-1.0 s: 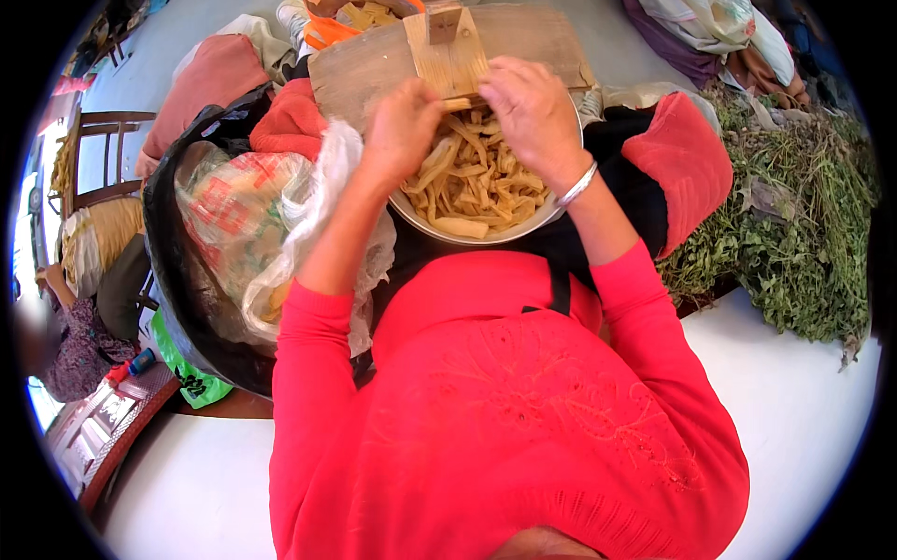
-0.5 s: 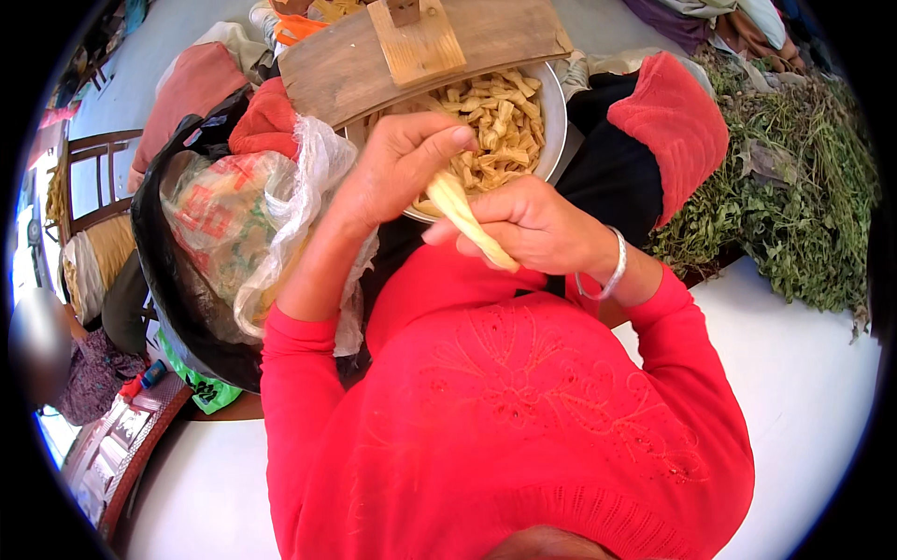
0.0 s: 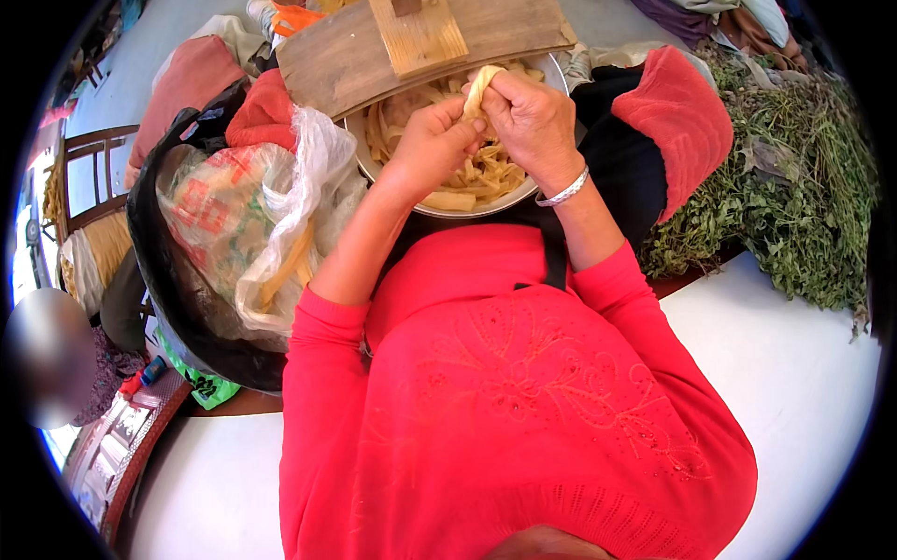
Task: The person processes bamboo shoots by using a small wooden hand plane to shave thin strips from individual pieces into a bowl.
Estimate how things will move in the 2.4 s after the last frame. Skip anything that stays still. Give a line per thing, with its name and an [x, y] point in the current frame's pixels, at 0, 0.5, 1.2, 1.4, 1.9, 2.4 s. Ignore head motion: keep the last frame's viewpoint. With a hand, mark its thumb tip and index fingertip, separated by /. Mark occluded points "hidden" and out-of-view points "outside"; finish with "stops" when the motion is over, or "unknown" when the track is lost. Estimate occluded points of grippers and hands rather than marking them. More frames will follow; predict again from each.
pale yellow bamboo shoot piece: [479, 88] [480, 136] [462, 119] [456, 104] [443, 67] [451, 74]
left hand: [481, 121]/[486, 110] [479, 149]/[474, 127] [426, 148]/[423, 140] [450, 125]/[449, 115] [417, 78]/[419, 86] [423, 72]/[428, 85]
right hand: [482, 90]/[475, 82] [475, 136]/[459, 138] [501, 90]/[497, 64] [466, 109]/[456, 104] [459, 72]/[449, 52] [467, 70]/[455, 65]

